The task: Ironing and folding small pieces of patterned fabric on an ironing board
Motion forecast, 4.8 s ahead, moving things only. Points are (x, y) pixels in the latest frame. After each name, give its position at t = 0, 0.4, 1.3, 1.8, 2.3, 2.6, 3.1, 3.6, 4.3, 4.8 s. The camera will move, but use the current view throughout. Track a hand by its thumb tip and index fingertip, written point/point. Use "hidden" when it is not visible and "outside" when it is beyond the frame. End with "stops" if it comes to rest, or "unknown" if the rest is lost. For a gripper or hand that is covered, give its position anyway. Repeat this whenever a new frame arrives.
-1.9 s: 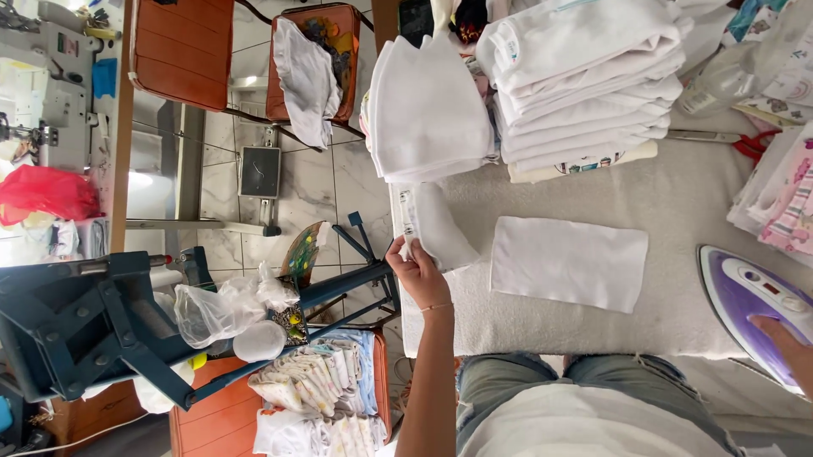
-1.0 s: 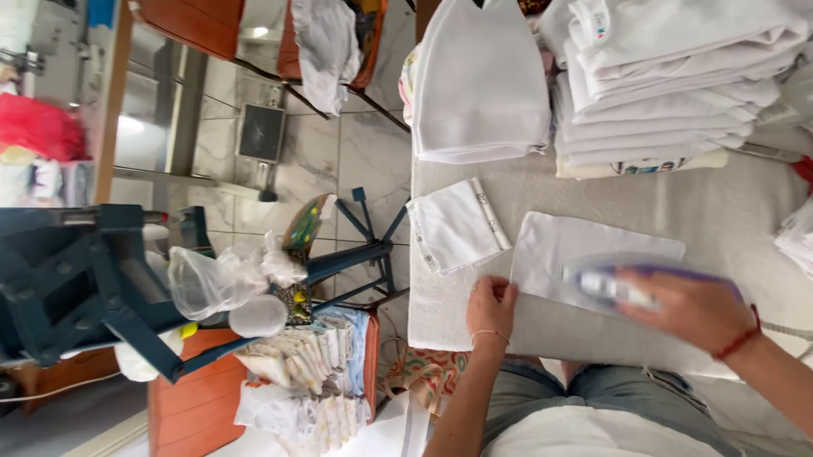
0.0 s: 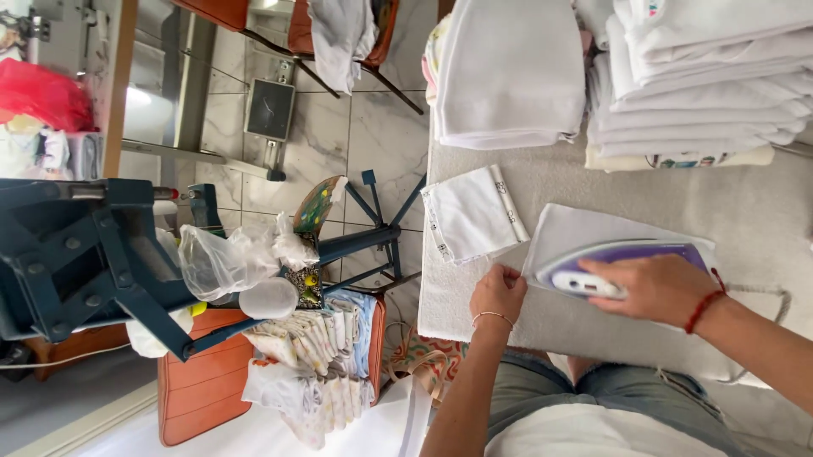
purple and white iron: (616, 270) (615, 260) (645, 265) (720, 256) (704, 275) (620, 261) (593, 288) outside outside (782, 320)
plain white fabric rectangle: (610, 248) (610, 248) (610, 248) (610, 248) (610, 248) (610, 248) (610, 248) (621, 260) outside outside
left hand: (520, 279)/(516, 279) (522, 280)/(517, 279) (525, 282)/(522, 279) (539, 281)/(528, 275) (538, 288)/(528, 276) (525, 288)/(516, 270) (490, 284)/(489, 279) (596, 266)/(572, 272) outside (475, 236)/(449, 231)
right hand: (595, 294)/(586, 254) (591, 276)/(583, 239) (612, 278)/(622, 242) (737, 225)/(743, 222) (702, 246)/(723, 242) (612, 232)/(614, 226) (557, 269)/(571, 239) (797, 339)/(808, 300) outside (770, 311)/(793, 279)

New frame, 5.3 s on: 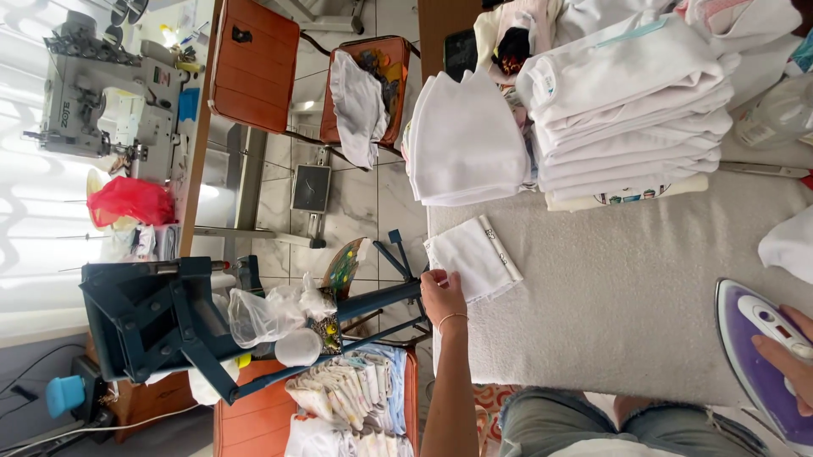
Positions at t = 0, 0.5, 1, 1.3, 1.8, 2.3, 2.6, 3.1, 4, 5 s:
purple and white iron: (766, 355) (785, 356) (739, 353) (609, 296) (652, 325) (598, 303) (666, 348) (811, 391) outside (768, 359)
gray doodle-print fabric piece: (471, 259) (504, 271) (613, 307) (602, 303) (602, 303) (602, 303) (602, 303) (636, 312) outside outside
cream bear-print fabric piece: hidden (470, 260) (470, 260) (470, 260) (470, 260) (470, 260) (470, 260) (470, 260) (470, 260) (603, 302)
left hand: (453, 274)/(444, 278) (552, 302)/(551, 285) (580, 311)/(579, 301) (534, 300)/(525, 302) (521, 300)/(516, 304) (494, 295)/(497, 300) (513, 296)/(514, 296) (598, 284)/(575, 291) (666, 261)/(657, 238) (562, 309)/(544, 299)
right hand: (757, 336)/(781, 304) (774, 333)/(802, 301) (723, 347)/(738, 304) (584, 287)/(598, 257) (636, 320)/(647, 287) (582, 304)/(583, 269) (643, 376)/(626, 327) (797, 368)/outside outside (756, 339)/(781, 309)

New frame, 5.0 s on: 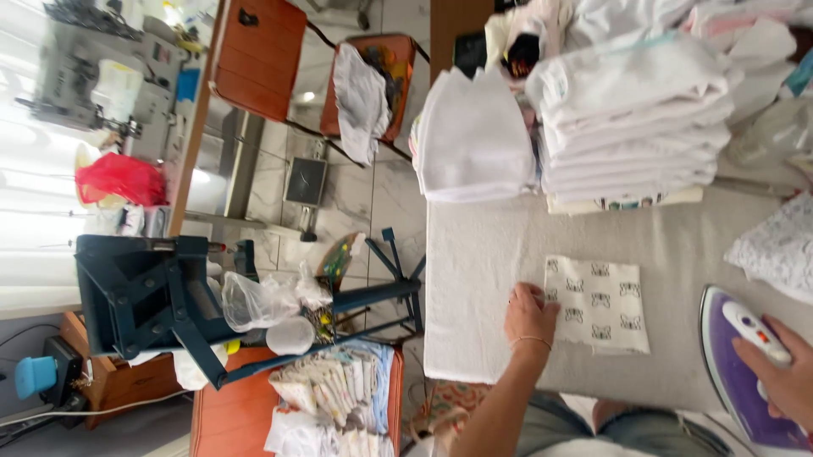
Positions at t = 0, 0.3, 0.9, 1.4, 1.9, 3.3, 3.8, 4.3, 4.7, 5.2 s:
purple and white iron: (747, 362) (743, 353) (803, 378) (604, 297) (605, 284) (529, 327) (640, 315) (524, 298) (525, 311) (685, 351)
cream bear-print fabric piece: (594, 302) (602, 305) (607, 304) (578, 300) stops
left hand: (555, 307)/(538, 296) (576, 304)/(567, 305) (556, 317)/(553, 301) (514, 320)/(501, 310) (436, 317)/(429, 329) (440, 312)/(435, 324) (444, 314)/(439, 325) stops
right hand: (737, 342)/(761, 316) (741, 342)/(764, 315) (799, 373)/outside (574, 294)/(576, 261) (562, 278)/(570, 252) (489, 294)/(513, 280) (620, 266)/(631, 270) (488, 267)/(513, 251) (497, 279)/(522, 265) (685, 314)/(709, 302)

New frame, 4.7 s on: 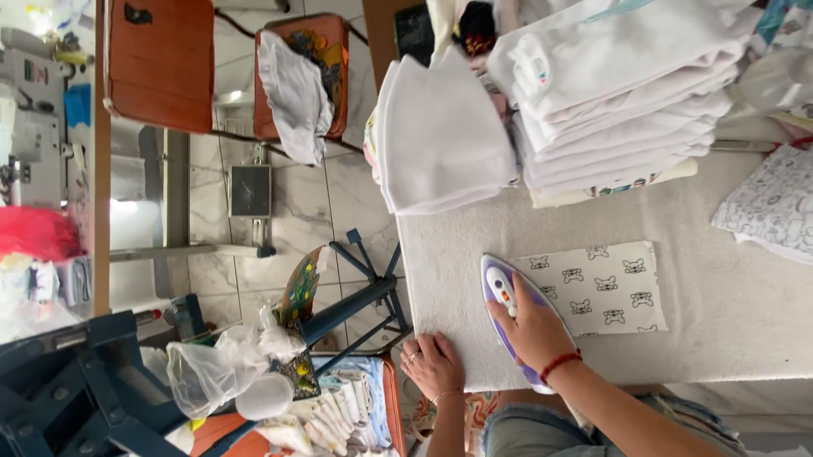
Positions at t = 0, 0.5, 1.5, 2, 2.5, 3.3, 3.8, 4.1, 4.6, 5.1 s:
purple and white iron: (518, 317) (685, 334) (801, 340) stops
gray doodle-print fabric piece: (769, 201) (769, 201) (788, 216) (784, 211) (791, 205) (568, 286) (565, 284) (569, 287) (582, 300) (616, 284)
cream bear-print fabric piece: (589, 289) (589, 289) (637, 302) (619, 305) (604, 302) hidden hidden (537, 269) (597, 292) hidden
left hand: (436, 335)/(430, 346) (437, 338)/(433, 350) (611, 317)/(604, 313) (554, 319)/(526, 296) (561, 330)/(562, 322) (527, 315)/(514, 313) (539, 311)/(527, 307) (521, 321)/(505, 308) (620, 364)/(619, 327) (574, 298)/(620, 303)
right hand: (491, 302)/(513, 276) (699, 314)/(716, 292) outside outside outside (663, 305)/(670, 282) (654, 302)/(665, 294) (667, 303)/(675, 283) (643, 340)/(655, 256) (783, 320)/(787, 279)

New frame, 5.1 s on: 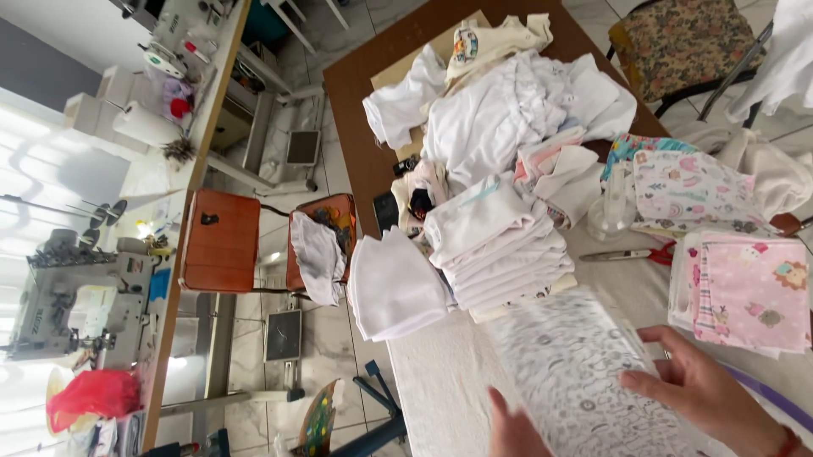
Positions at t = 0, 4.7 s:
purple and white iron: (769, 396) (734, 414)
left hand: (499, 387)/(543, 389) (503, 375)/(496, 378)
right hand: (626, 382)/(630, 350) (725, 411)/(726, 375)

